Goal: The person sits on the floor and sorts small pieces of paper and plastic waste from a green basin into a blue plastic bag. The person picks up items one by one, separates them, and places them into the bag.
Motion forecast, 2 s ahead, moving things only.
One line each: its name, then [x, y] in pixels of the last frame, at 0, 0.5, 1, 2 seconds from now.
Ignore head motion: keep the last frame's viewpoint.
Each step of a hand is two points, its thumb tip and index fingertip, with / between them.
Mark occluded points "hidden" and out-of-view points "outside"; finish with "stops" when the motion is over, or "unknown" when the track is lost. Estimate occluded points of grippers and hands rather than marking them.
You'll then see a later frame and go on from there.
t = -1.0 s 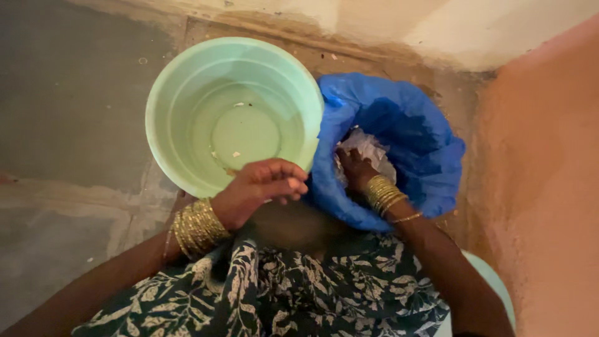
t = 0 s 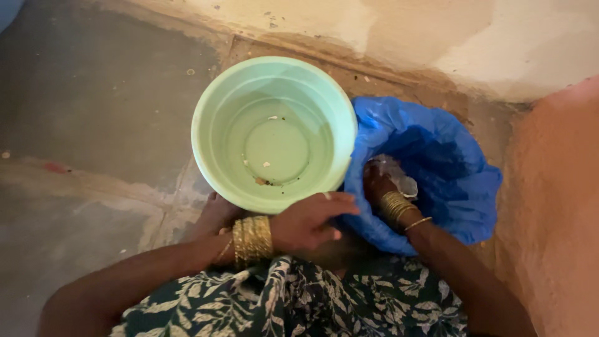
crumpled white paper and plastic waste: [393, 175] [393, 174] [388, 178] [296, 107]
left hand: [335, 239]/[354, 212] [334, 248]/[374, 230] [338, 246]/[377, 228] [340, 247]/[381, 223]
right hand: [364, 193]/[357, 157] [363, 188]/[355, 155] [376, 178]/[371, 159] [314, 137]/[293, 99]

